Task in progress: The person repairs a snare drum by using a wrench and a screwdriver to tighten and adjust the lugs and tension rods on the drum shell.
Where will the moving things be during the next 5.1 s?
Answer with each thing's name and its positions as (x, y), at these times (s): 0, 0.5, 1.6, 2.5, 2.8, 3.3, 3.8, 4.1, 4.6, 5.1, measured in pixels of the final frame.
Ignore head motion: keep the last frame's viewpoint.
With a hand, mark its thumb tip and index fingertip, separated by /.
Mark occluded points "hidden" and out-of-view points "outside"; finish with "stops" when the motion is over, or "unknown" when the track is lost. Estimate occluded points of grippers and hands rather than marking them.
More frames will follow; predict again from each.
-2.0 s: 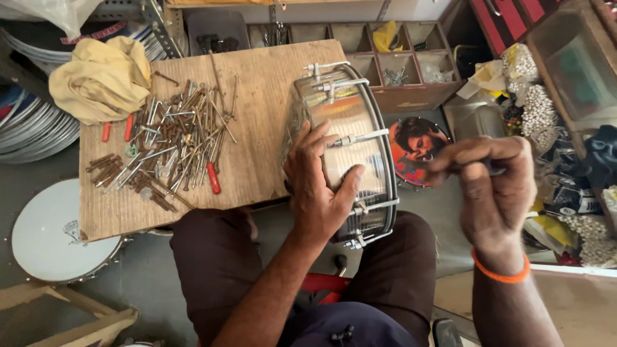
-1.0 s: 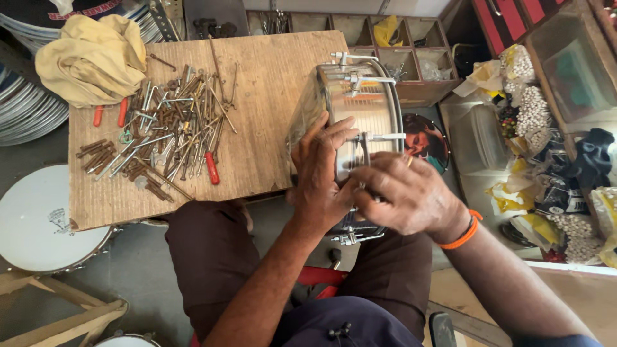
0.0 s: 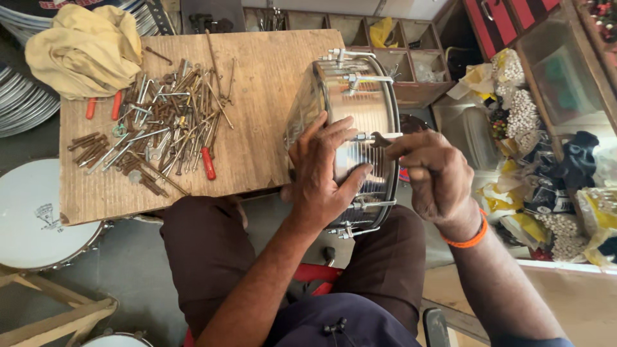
chrome snare drum: (345, 145) (345, 142) (345, 144) (349, 140) (345, 142) (350, 144) (336, 158) (336, 158) (332, 152) (314, 137)
small metal wrench: (393, 145) (370, 141) (371, 101) hidden hidden hidden (458, 197) hidden hidden hidden
left hand: (368, 169)/(352, 131) (365, 169)/(353, 132) (367, 167)/(351, 130) (364, 202)/(370, 190) (368, 178)/(360, 171) (354, 154)/(343, 134) (332, 187)/(310, 155) (329, 185)/(309, 155) (325, 175)/(310, 139) (307, 145)/(296, 113)
right hand: (410, 165)/(410, 156) (378, 147)/(381, 141) (370, 64)/(369, 74) (377, 224)/(383, 208) (374, 213)/(388, 210) (370, 206)/(386, 203) (446, 200)/(441, 188) (431, 184)/(425, 168) (359, 190)/(359, 170) (340, 191)/(343, 172)

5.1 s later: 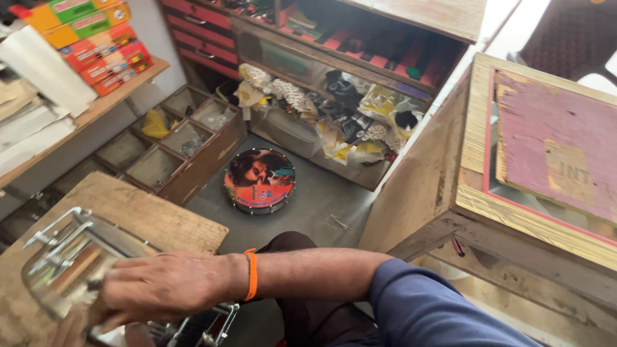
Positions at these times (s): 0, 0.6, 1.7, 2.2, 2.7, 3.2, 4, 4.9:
left hand: (117, 297)/(72, 291) (134, 297)/(96, 291) (111, 320)/(93, 305) (101, 318)/(90, 301) (103, 318)/(98, 300) (104, 328)/(94, 310) (117, 327)/(88, 311) (121, 323)/(99, 297)
right hand: (122, 336)/(102, 326) (128, 341)/(92, 320) (142, 341)/(110, 324) (158, 346)/(129, 337) outside/(147, 346) (142, 329)/(117, 325) outside outside

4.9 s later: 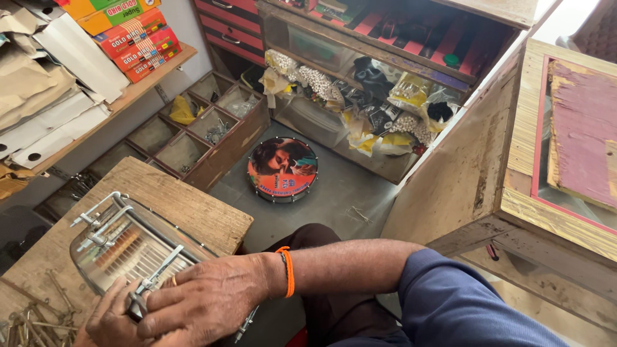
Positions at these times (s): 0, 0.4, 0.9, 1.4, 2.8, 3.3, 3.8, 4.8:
chrome snare drum: (154, 268) (158, 273) (158, 276) (164, 274) (166, 266) (165, 275) (163, 257) (142, 259)
small metal wrench: (141, 304) (136, 283) (131, 259) (125, 236) hidden hidden hidden (198, 226)
left hand: (153, 305)/(133, 279) (170, 310)/(133, 293) (142, 302)/(121, 300) (154, 278)/(132, 274) (156, 274)/(137, 279) (167, 279)/(147, 280) (190, 261)/(172, 267) (154, 256)/(136, 257)
right hand: outside/(156, 344) (172, 336)/(157, 335) (133, 305)/(106, 299) (106, 209)/(106, 209) (247, 238)/(248, 235) (261, 300)/(261, 282) (260, 284)/(267, 273) (204, 212)/(209, 207)

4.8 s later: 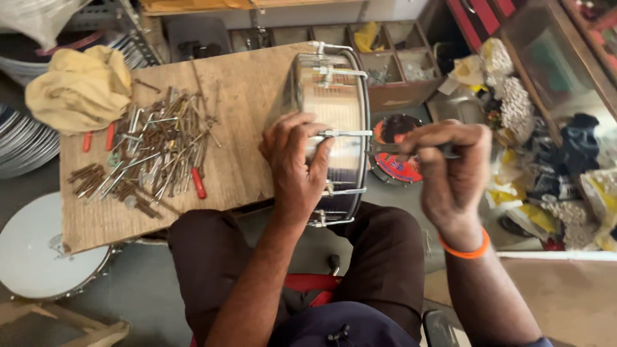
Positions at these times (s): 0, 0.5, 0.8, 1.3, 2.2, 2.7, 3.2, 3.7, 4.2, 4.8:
chrome snare drum: (323, 135) (311, 134) (309, 136) (311, 141) (303, 140) (302, 139) (304, 135) (308, 134) (311, 125) (321, 148)
small metal wrench: (405, 149) (335, 142) (323, 148) (323, 114) (317, 142) (344, 122) (318, 132) (396, 169) hidden hidden
left hand: (331, 140)/(322, 130) (326, 144)/(317, 126) (329, 149)/(317, 130) (331, 158)/(317, 139) (321, 153)/(309, 133) (321, 148)/(306, 129) (323, 143)/(309, 123) (318, 130)/(303, 108) (330, 176)/(318, 158) (328, 139)/(312, 134)
right hand: (423, 144)/(433, 143) (346, 151)/(342, 149) (337, 173)/(330, 167) (306, 77)/(307, 82) (332, 135)/(338, 124) (363, 95)/(362, 100) (333, 137)/(327, 123) (387, 160)/(388, 161) (351, 201)/(366, 194) (365, 202)/(376, 197)

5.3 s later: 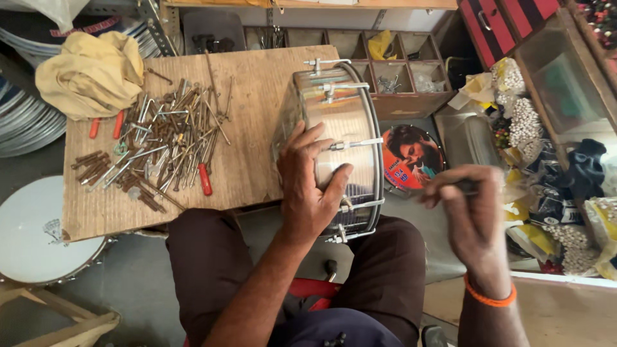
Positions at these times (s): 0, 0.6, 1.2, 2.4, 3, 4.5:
chrome snare drum: (333, 151) (330, 153) (330, 154) (333, 160) (334, 158) (367, 155)
small metal wrench: (453, 189) (356, 158) (355, 143) (358, 139) (358, 169) hidden
left hand: (348, 166)/(329, 141) (353, 172)/(335, 143) (354, 177)/(339, 147) (355, 184)/(343, 157) (354, 185)/(343, 154) (380, 183)/(373, 152)
right hand: (434, 188)/(440, 181) (370, 175)/(369, 173) (363, 119)/(363, 115) (373, 97)/(369, 95) (377, 179)/(374, 177) (397, 295)/(385, 283)

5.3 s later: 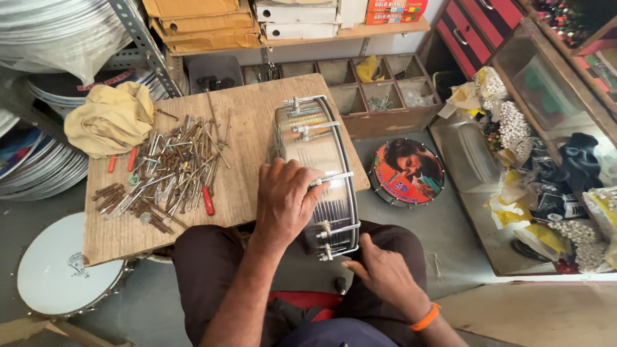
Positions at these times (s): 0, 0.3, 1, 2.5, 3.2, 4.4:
chrome snare drum: (315, 177) (314, 178) (318, 189) (317, 167) (312, 164) (338, 179)
small metal wrench: hidden hidden hidden (378, 162) (325, 166) (342, 152)
left hand: (329, 185)/(319, 173) (328, 169)/(318, 163) (322, 217)/(302, 186) (321, 165)/(317, 149) (321, 165)/(315, 150) (323, 177)/(318, 154)
right hand: (346, 261)/(362, 244) (349, 252)/(360, 247) (351, 256)/(366, 254) (390, 161)/(395, 154) (337, 192)/(323, 184) (346, 123)/(339, 113)

